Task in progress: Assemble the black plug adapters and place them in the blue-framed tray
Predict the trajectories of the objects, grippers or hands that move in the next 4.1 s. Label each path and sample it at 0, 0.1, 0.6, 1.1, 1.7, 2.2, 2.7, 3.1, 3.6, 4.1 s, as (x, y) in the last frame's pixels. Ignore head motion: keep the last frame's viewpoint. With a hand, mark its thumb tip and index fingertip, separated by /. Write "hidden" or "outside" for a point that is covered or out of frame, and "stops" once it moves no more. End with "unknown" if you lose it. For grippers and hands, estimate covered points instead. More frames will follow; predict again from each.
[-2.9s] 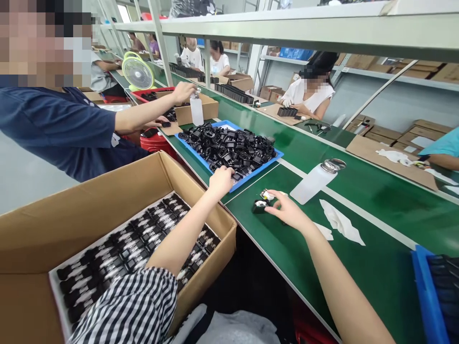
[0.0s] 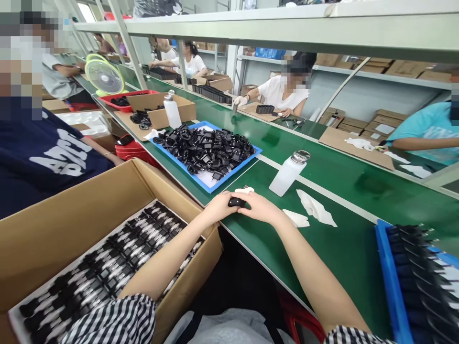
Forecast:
black plug adapter housing: (257, 147) (257, 147) (257, 147) (257, 147) (257, 147) (257, 147) (357, 166) (297, 172) (275, 186) (266, 193)
right hand: (240, 208)/(229, 196) (241, 204)/(234, 198) (242, 201)/(237, 198) (243, 205)/(238, 197) (243, 206)/(238, 201) (332, 165)/(341, 167) (346, 163)/(369, 159) (282, 184)/(284, 168) (249, 203)/(249, 188) (245, 210)/(245, 206)

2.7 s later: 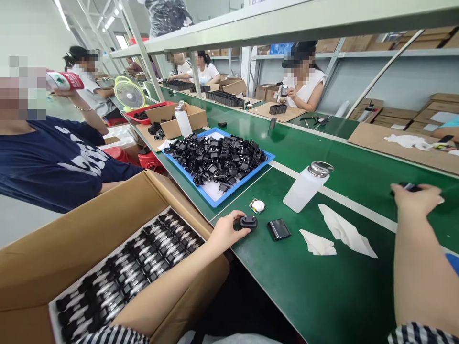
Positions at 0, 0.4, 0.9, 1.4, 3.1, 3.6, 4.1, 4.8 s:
black plug adapter housing: (248, 223) (247, 223) (245, 223) (250, 221) hidden outside hidden hidden
black plug adapter housing: (407, 189) (307, 206) (285, 209) (277, 210) stops
right hand: (386, 173)/(422, 168) (293, 205)/(296, 185) (256, 222)/(256, 204) (251, 230)/(251, 225) unknown

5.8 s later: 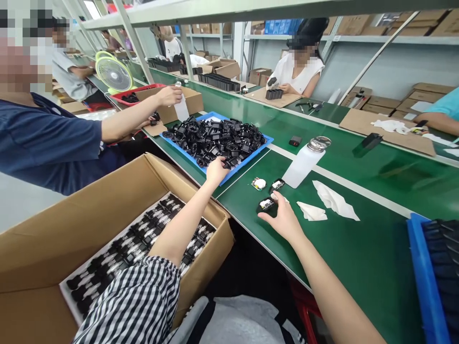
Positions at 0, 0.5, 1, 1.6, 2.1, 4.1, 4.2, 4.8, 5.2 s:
black plug adapter housing: (277, 185) (277, 185) (277, 185) (277, 185) (277, 185) (277, 185) (277, 185) (279, 184) (310, 178)
black plug adapter housing: (295, 141) (295, 141) (295, 141) (295, 141) (295, 141) hidden hidden (290, 195) (291, 196)
black two-pin plug cap: (226, 164) (253, 181) (267, 199) (265, 199) hidden hidden hidden hidden hidden
small white wiping tissue: (312, 212) (312, 212) (312, 212) (312, 212) (312, 212) (312, 212) (312, 212) (320, 211) (326, 210)
left hand: (228, 169)/(225, 160) (253, 183)/(256, 178) (269, 210)/(263, 191) (261, 209)/(263, 196) (265, 208)/(262, 199) (275, 208)/(273, 199) (275, 211)/(273, 198) (280, 193)/(273, 179) (308, 191)/(302, 188)
right hand: (259, 212)/(271, 192) (276, 197)/(277, 181) (270, 201)/(265, 196) (269, 202)/(265, 196) (270, 205)/(265, 198) unknown

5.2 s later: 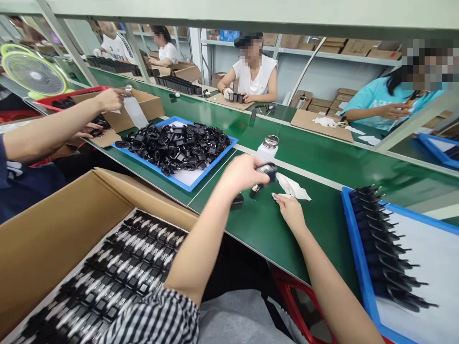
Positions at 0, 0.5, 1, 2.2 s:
black plug adapter housing: (267, 172) (271, 224) (276, 222) (276, 223)
black plug adapter housing: (255, 190) (255, 190) (255, 190) (260, 205)
small white wiping tissue: (285, 197) (283, 215) (306, 203) (277, 188)
left hand: (266, 184)/(262, 181) (277, 229)/(273, 219) (276, 229)/(273, 218) (194, 166)/(193, 159)
right hand: (279, 201)/(273, 196) (283, 219)/(271, 213) (307, 202)/(305, 196) (265, 209)/(257, 199)

